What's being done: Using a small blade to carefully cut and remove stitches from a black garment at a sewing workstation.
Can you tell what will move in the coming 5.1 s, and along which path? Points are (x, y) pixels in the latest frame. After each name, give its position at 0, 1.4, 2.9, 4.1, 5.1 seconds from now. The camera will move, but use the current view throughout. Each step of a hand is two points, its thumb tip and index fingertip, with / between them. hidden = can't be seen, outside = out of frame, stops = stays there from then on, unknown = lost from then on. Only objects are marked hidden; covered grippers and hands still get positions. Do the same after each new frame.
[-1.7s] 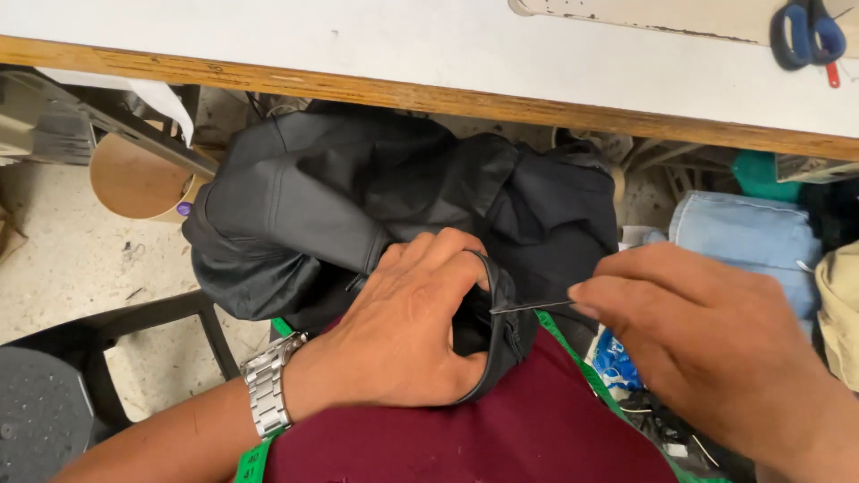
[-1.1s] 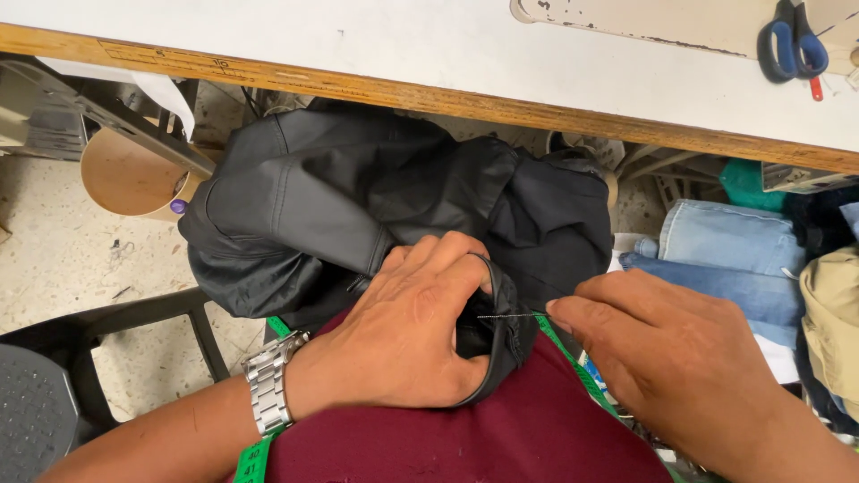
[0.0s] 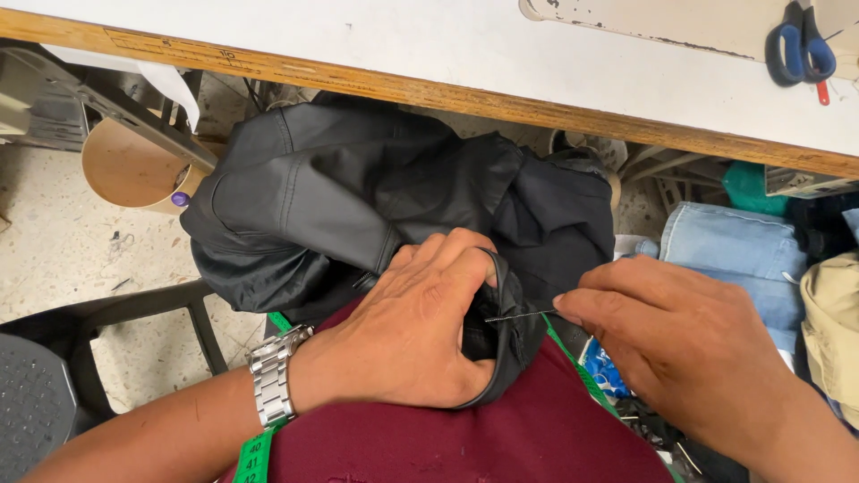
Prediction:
black jacket: (403, 208) (372, 151) (345, 146) (448, 65) (423, 95)
small metal blade: (530, 315) (464, 192) hidden outside (458, 6)
left hand: (493, 357)/(484, 297) (399, 200)/(389, 182) (400, 176)/(407, 193) outside (438, 31)/(449, 45)
right hand: (603, 315)/(566, 310) (423, 196)/(427, 201) (451, 141)/(448, 151) outside (484, 37)/(483, 2)

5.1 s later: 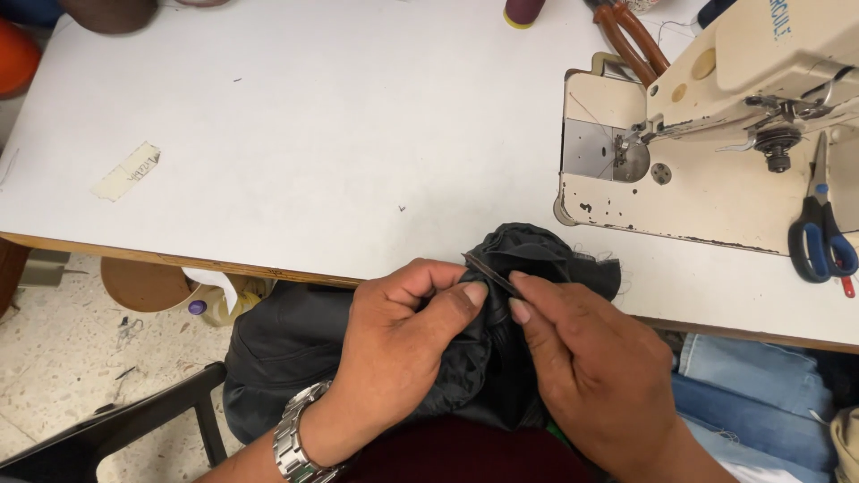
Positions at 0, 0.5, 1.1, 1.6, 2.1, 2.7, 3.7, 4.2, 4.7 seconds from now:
black jacket: (463, 360) (458, 362) (459, 366) (467, 381) (460, 339) (426, 363) (479, 405) (429, 351) (434, 415)
small metal blade: (497, 276) (492, 284) (513, 309) (548, 307) (583, 305) (527, 414) (603, 374) (517, 411) outside
left hand: (476, 289)/(485, 295) (481, 298)/(492, 315) (475, 308)/(476, 329) (478, 334)/(481, 341) (450, 359)/(457, 366) (474, 460)/(486, 463) (446, 373)/(471, 373) (452, 444)/(444, 443) (387, 429)/(409, 448)
right hand: (523, 310)/(522, 277) (518, 313)/(516, 282) (538, 337)/(531, 308) (506, 304)/(503, 308) (519, 338)/(513, 325) (504, 467)/(534, 450) (539, 383)/(564, 377) (495, 424)/(507, 424) outside

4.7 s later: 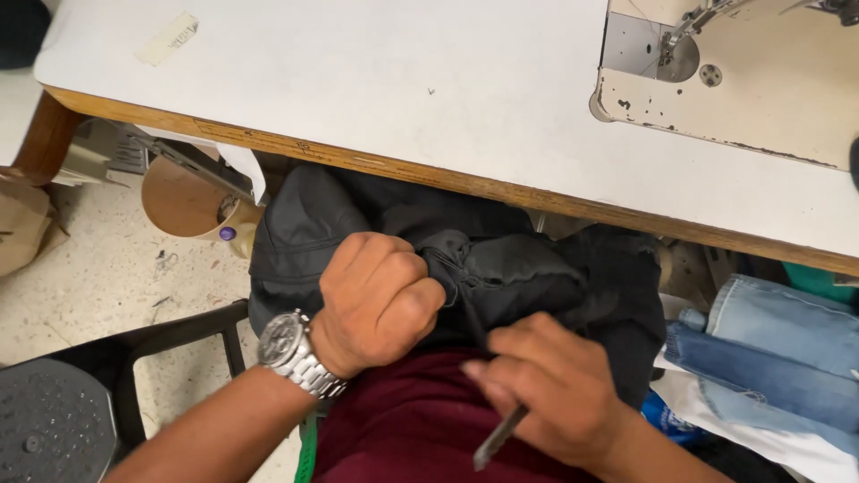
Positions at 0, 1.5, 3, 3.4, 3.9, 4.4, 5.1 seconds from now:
black jacket: (456, 268) (454, 256) (420, 245) (489, 289) (512, 196) (501, 187) (505, 199)
small metal blade: (501, 435) (570, 347) (579, 273) (599, 181) (626, 33) (568, 55) (558, 81)
left hand: (411, 265)/(431, 292) (506, 326)/(507, 332) (520, 283)/(517, 310) (509, 198)/(507, 225) (524, 76)/(528, 94) (528, 80)/(540, 95) (531, 86)/(539, 89)
right hand: (469, 374)/(488, 375) (536, 330)/(526, 309) (531, 263)/(526, 280) (542, 168)/(546, 187) (644, 62)/(634, 16) (608, 74)/(597, 50) (616, 91)/(585, 65)

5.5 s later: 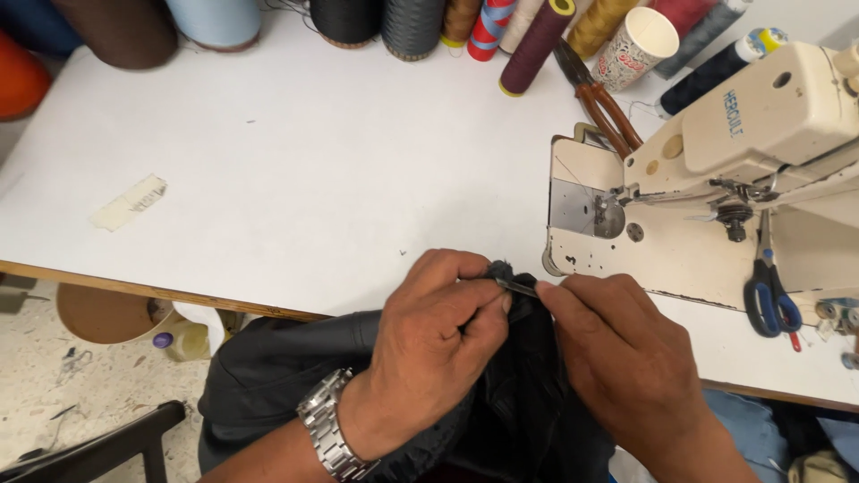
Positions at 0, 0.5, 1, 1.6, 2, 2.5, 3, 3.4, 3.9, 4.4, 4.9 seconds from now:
black jacket: (476, 402) (483, 412) (482, 398) (488, 418) (442, 419) outside outside outside outside outside outside
small metal blade: (521, 288) (581, 327) (590, 263) (568, 302) (597, 316) (593, 403) outside outside outside (583, 450) outside
left hand: (498, 294)/(502, 299) (508, 301)/(512, 295) (503, 303)/(507, 304) (512, 360)/(482, 312) (468, 314)/(454, 331) (485, 447)/(462, 442) outside outside outside outside outside
right hand: (571, 303)/(547, 286) (535, 298)/(535, 269) (541, 254)/(539, 281) (513, 298)/(511, 303) (521, 334)/(513, 320) (532, 432)/(528, 413) outside outside outside (524, 468)/(523, 457) outside

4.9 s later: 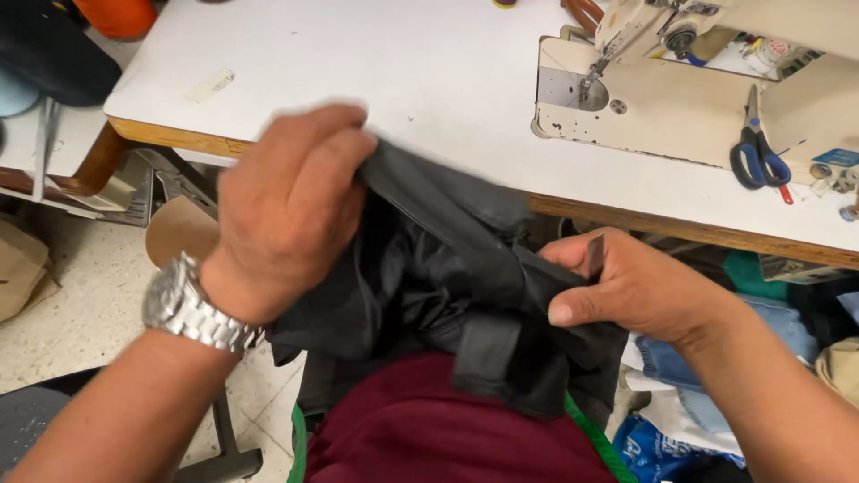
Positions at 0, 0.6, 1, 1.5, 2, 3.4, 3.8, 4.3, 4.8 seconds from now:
black jacket: (450, 275) (426, 275) (417, 272) (409, 280) (394, 298) (415, 266) (394, 260) (379, 263) (402, 273)
small metal blade: (595, 259) (496, 295) (508, 282) (505, 248) (329, 220) (486, 349) (477, 346) (394, 346) (476, 257)
left hand: (354, 154)/(365, 140) (364, 231)/(397, 260) (401, 257)/(349, 291) (382, 249)/(378, 277) (365, 276)/(315, 325) (356, 303)/(369, 297) (330, 302)/(336, 312) (348, 328)/(354, 330) (370, 319)/(362, 318)
right hand: (554, 317)/(528, 302) (442, 330)/(441, 306) (459, 308)/(470, 301) (482, 243)/(474, 239) (323, 262)/(296, 258) (493, 295)/(484, 315) (461, 351)/(458, 331) (405, 322)/(390, 318) (442, 266)/(440, 264)

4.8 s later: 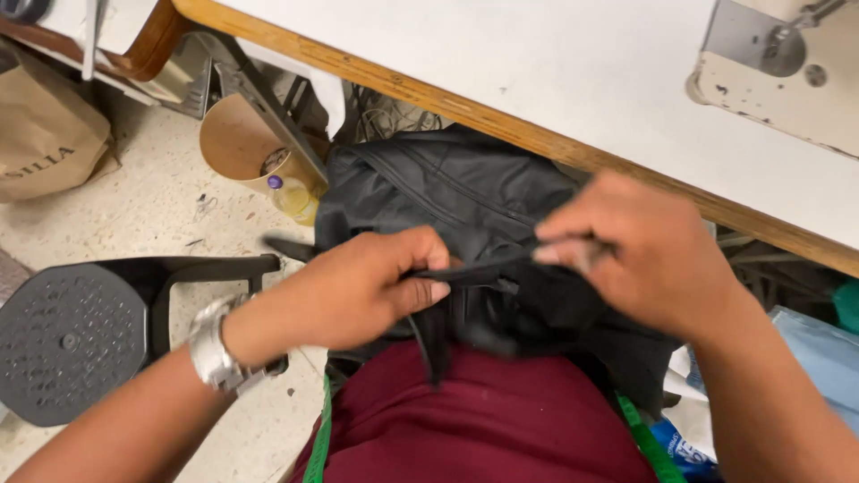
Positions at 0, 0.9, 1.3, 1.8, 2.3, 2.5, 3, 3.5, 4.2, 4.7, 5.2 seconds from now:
black jacket: (490, 248) (524, 229) (532, 243) (542, 249) (540, 258) (540, 258) (544, 257) (536, 256) (548, 258) (540, 257) (537, 264)
small metal blade: (591, 251) (556, 224) (633, 241) (649, 253) (641, 256) (643, 262) (680, 286) (653, 257) (626, 268) (605, 251) (611, 279)
left hand: (441, 290)/(433, 288) (521, 275)/(493, 208) (485, 227)/(487, 203) (526, 234)/(521, 230) (499, 251)/(554, 231) (519, 242)/(508, 245) (529, 247)/(531, 240) (532, 221)/(549, 225) (527, 242)/(548, 245) (523, 229)/(532, 235) (540, 241)/(506, 247)
right hand: (543, 252)/(541, 249) (493, 220)/(499, 215) (556, 234)/(584, 248) (586, 234)/(596, 228) (578, 242)/(580, 234) (579, 249)/(562, 242) (608, 269)/(606, 248) (586, 250)/(574, 233) (584, 251)/(573, 238) (562, 236)/(568, 224) (552, 261)/(537, 227)

